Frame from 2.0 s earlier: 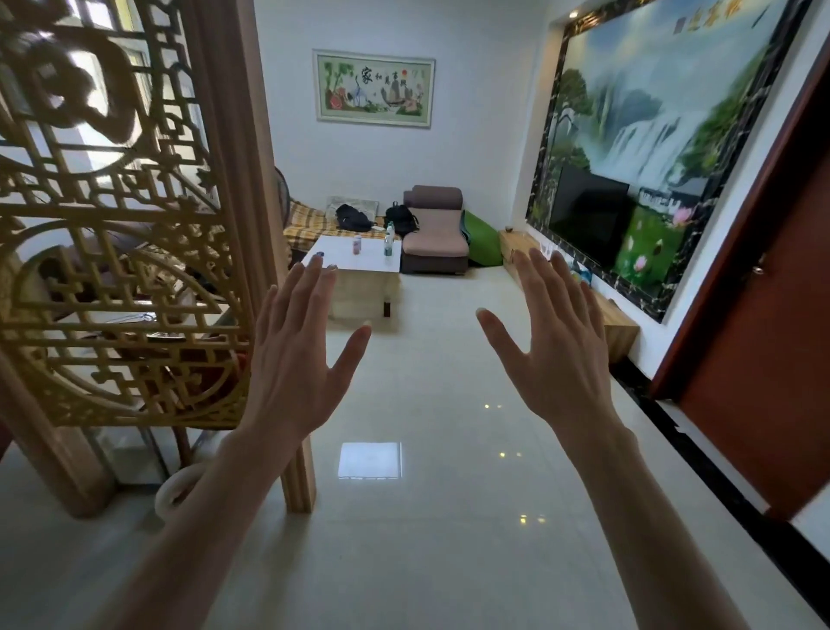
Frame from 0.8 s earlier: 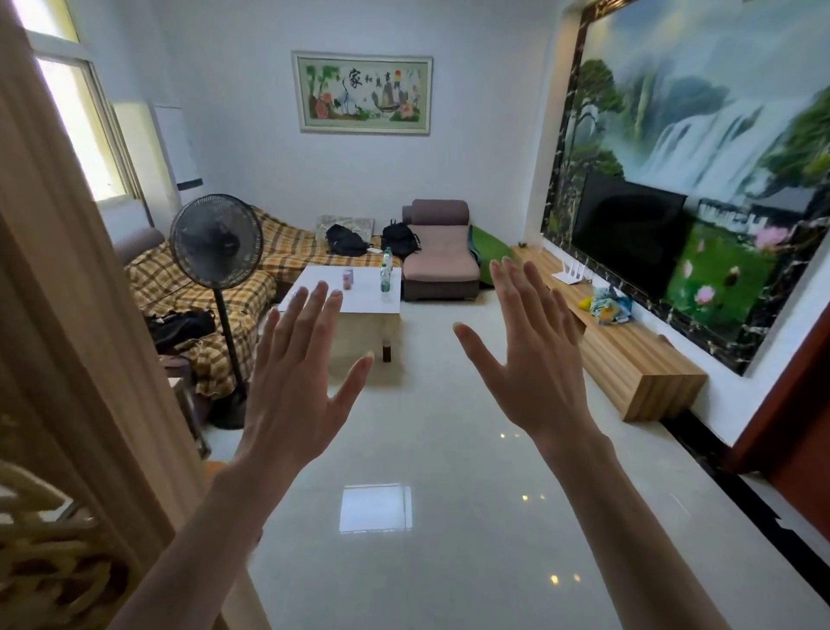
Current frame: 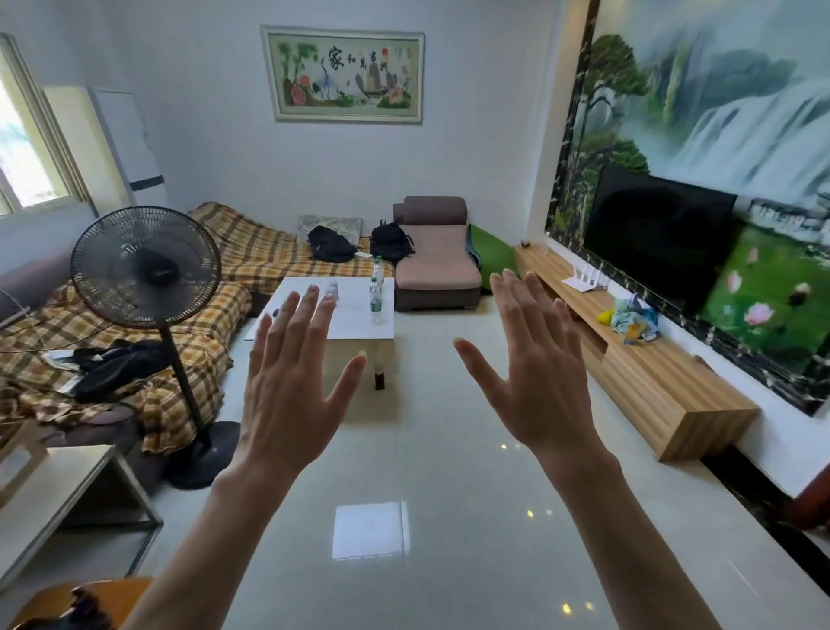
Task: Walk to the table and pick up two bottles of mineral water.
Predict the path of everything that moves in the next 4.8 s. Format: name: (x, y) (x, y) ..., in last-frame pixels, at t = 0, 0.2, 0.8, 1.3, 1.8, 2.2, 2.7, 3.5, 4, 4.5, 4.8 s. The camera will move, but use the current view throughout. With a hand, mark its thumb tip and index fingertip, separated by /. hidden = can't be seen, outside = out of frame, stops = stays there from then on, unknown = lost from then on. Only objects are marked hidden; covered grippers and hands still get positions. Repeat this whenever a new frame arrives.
left hand: (358, 355)/(324, 298) (377, 295)/(347, 252) (388, 249)/(369, 224) (368, 219)/(352, 205) (383, 214)/(371, 201) (391, 205)/(380, 196) (384, 208)/(374, 204) (368, 240)/(359, 238) (372, 263)/(365, 268) (375, 282)/(371, 285) (373, 278)/(369, 280)
right hand: (463, 338)/(502, 276) (467, 279)/(498, 233) (442, 236)/(460, 209) (411, 211)/(425, 192) (416, 204)/(427, 188) (423, 192)/(432, 179) (409, 193)/(415, 184) (378, 227)/(377, 220) (373, 262)/(365, 260) (376, 278)/(372, 280) (380, 276)/(376, 276)

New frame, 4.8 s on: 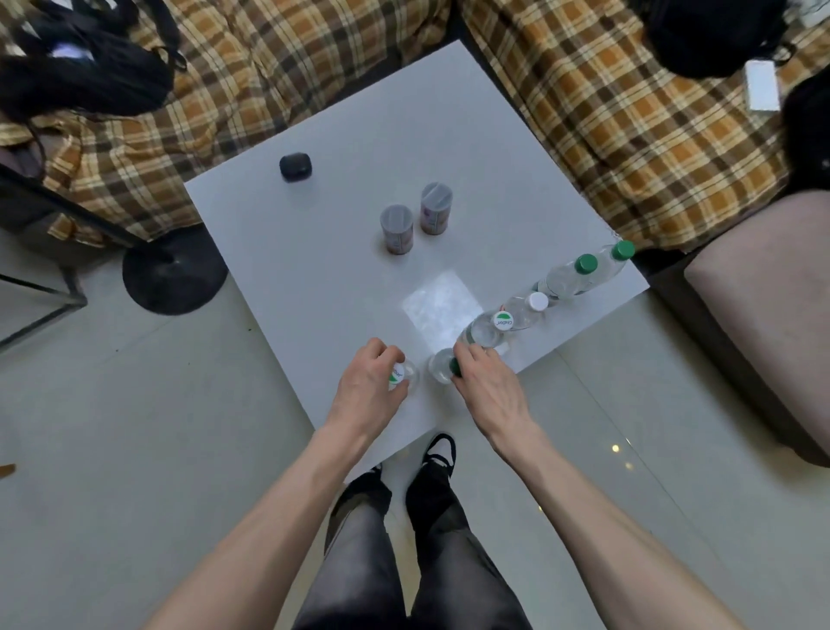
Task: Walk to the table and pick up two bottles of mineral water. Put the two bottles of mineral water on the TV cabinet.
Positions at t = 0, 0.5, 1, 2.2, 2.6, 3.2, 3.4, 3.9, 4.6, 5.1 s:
water bottle with white-green cap and dark green label: (401, 377) (456, 384) (805, 473) outside outside outside outside outside outside outside
water bottle with green cap: (446, 366) (549, 411) outside hidden hidden hidden hidden outside outside outside
left hand: (404, 378)/(398, 364) (469, 384)/(475, 361) outside unknown
right hand: (463, 371)/(460, 355) (577, 425)/(604, 436) outside unknown

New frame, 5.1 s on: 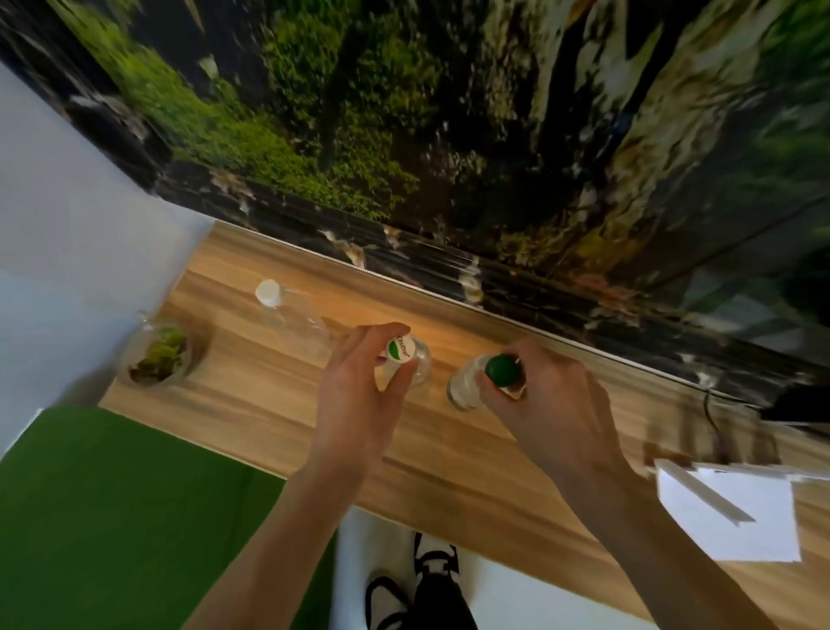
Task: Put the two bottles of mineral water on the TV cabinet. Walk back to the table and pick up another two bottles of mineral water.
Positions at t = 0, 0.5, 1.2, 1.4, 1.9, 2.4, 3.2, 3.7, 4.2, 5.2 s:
water bottle with white-green cap and dark green label: (410, 360) (423, 350) stops
water bottle with green cap: (477, 382) (463, 362) stops
left hand: (410, 365)/(410, 330) (428, 351)/(426, 322) (425, 354)/(403, 297) (380, 361)/(339, 281) unknown
right hand: (479, 371)/(500, 359) (462, 355)/(479, 343) (484, 357)/(515, 288) (502, 359)/(552, 246) unknown

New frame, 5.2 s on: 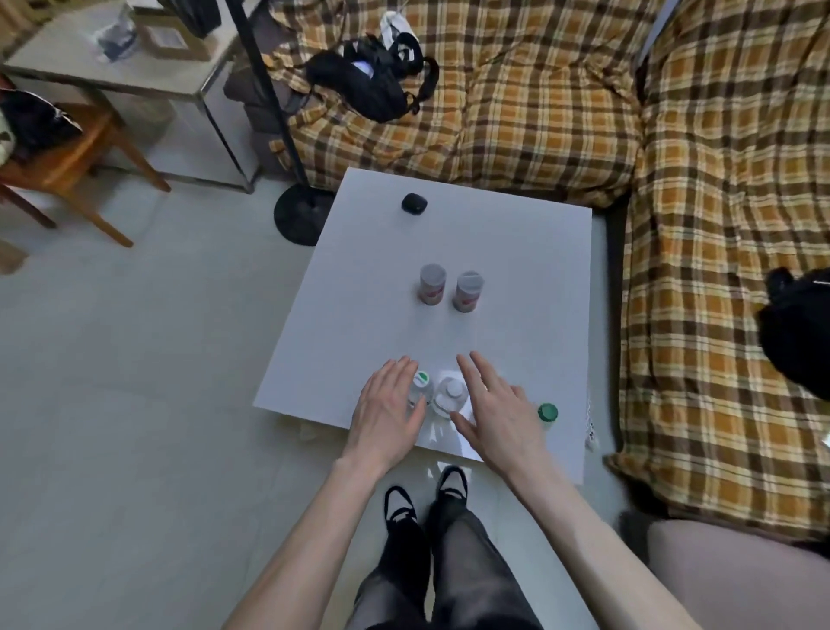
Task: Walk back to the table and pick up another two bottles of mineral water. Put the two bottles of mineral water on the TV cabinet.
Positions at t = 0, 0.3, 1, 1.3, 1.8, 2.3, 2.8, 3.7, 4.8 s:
water bottle with white-green cap and dark green label: (419, 387) (419, 387) (418, 393) (417, 386) (533, 435) outside outside hidden hidden
water bottle with white cap and red label: (449, 395) (449, 395) (446, 395) (463, 391) (594, 490) outside hidden hidden hidden
left hand: (420, 393)/(410, 355) (420, 382)/(415, 351) (421, 384)/(420, 375) (423, 380)/(422, 369) (553, 449)/(558, 440) outside unknown
right hand: (454, 408)/(464, 354) (450, 389)/(457, 351) (472, 390)/(464, 383) (471, 387)/(485, 381) (647, 514)/(670, 509) outside unknown

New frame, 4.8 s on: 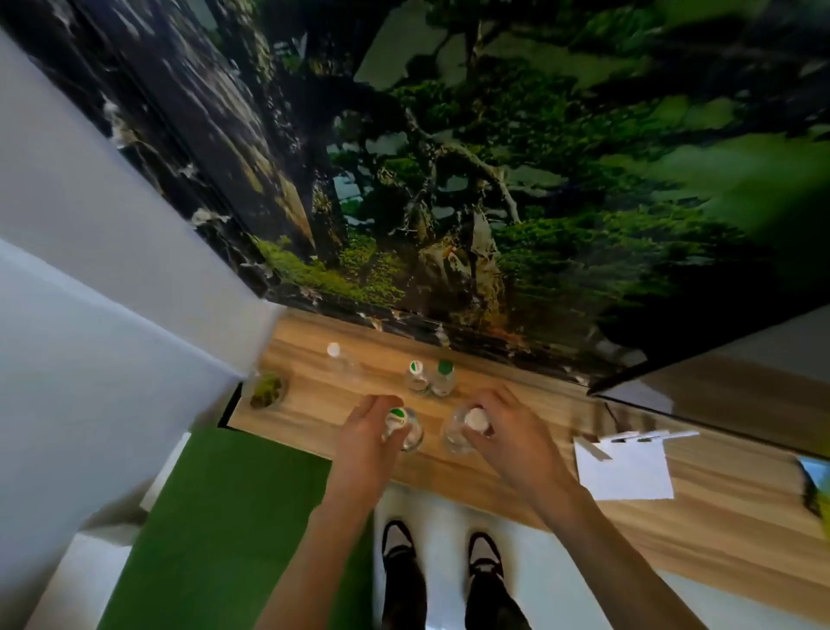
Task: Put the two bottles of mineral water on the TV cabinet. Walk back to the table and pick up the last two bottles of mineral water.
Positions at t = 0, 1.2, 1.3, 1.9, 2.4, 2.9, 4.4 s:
water bottle with white-green cap and dark green label: (403, 427) (410, 397) (411, 395) (412, 395) (412, 395) hidden hidden
water bottle with white cap and red label: (464, 429) (435, 404) (435, 403) (438, 407) (438, 407) hidden hidden
left hand: (405, 430)/(403, 405) (412, 405)/(413, 387) (413, 403)/(414, 386) (414, 398)/(406, 375) (415, 401)/(403, 343) (712, 475)/(717, 361) unknown
right hand: (463, 430)/(463, 409) (430, 409)/(434, 395) (429, 408)/(433, 391) (437, 397)/(447, 373) (484, 383)/(522, 333) outside unknown

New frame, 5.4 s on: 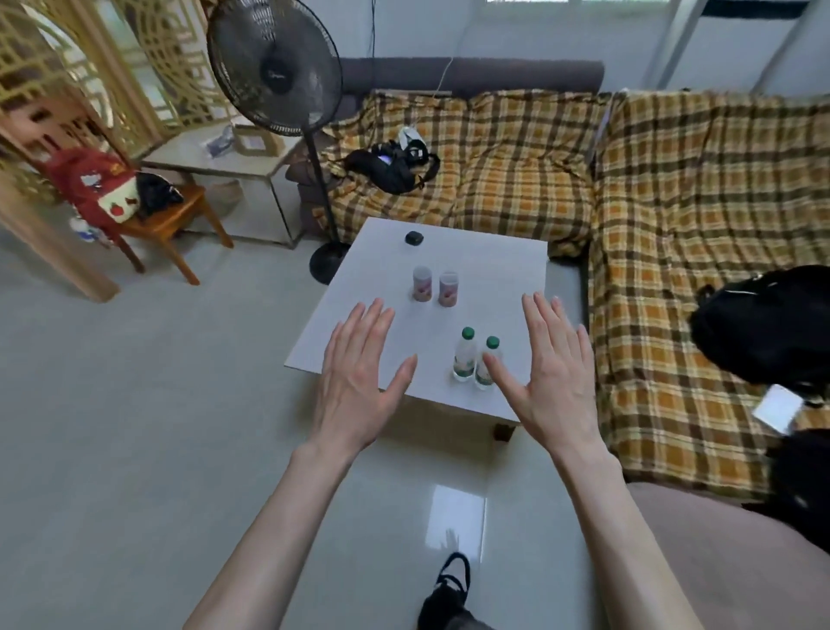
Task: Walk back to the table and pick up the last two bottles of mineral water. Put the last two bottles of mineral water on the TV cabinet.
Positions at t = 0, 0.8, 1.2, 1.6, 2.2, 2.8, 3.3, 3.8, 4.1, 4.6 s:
water bottle with green cap: (464, 355) (464, 355) (464, 355) (467, 356) (476, 314) (600, 348) (799, 609) outside outside hidden
water bottle with green cap: (489, 362) (489, 362) (489, 362) (487, 360) (520, 318) (667, 391) outside outside hidden hidden
left hand: (407, 355)/(386, 308) (477, 309)/(466, 283) (472, 326)/(467, 307) (471, 340)/(472, 332) (484, 294)/(481, 285) (620, 331)/(618, 318) outside outside unknown
right hand: (493, 352)/(534, 299) (502, 315)/(520, 283) (486, 330)/(493, 310) (491, 343)/(494, 338) (528, 297)/(535, 296) (690, 370)/(714, 367) outside unknown

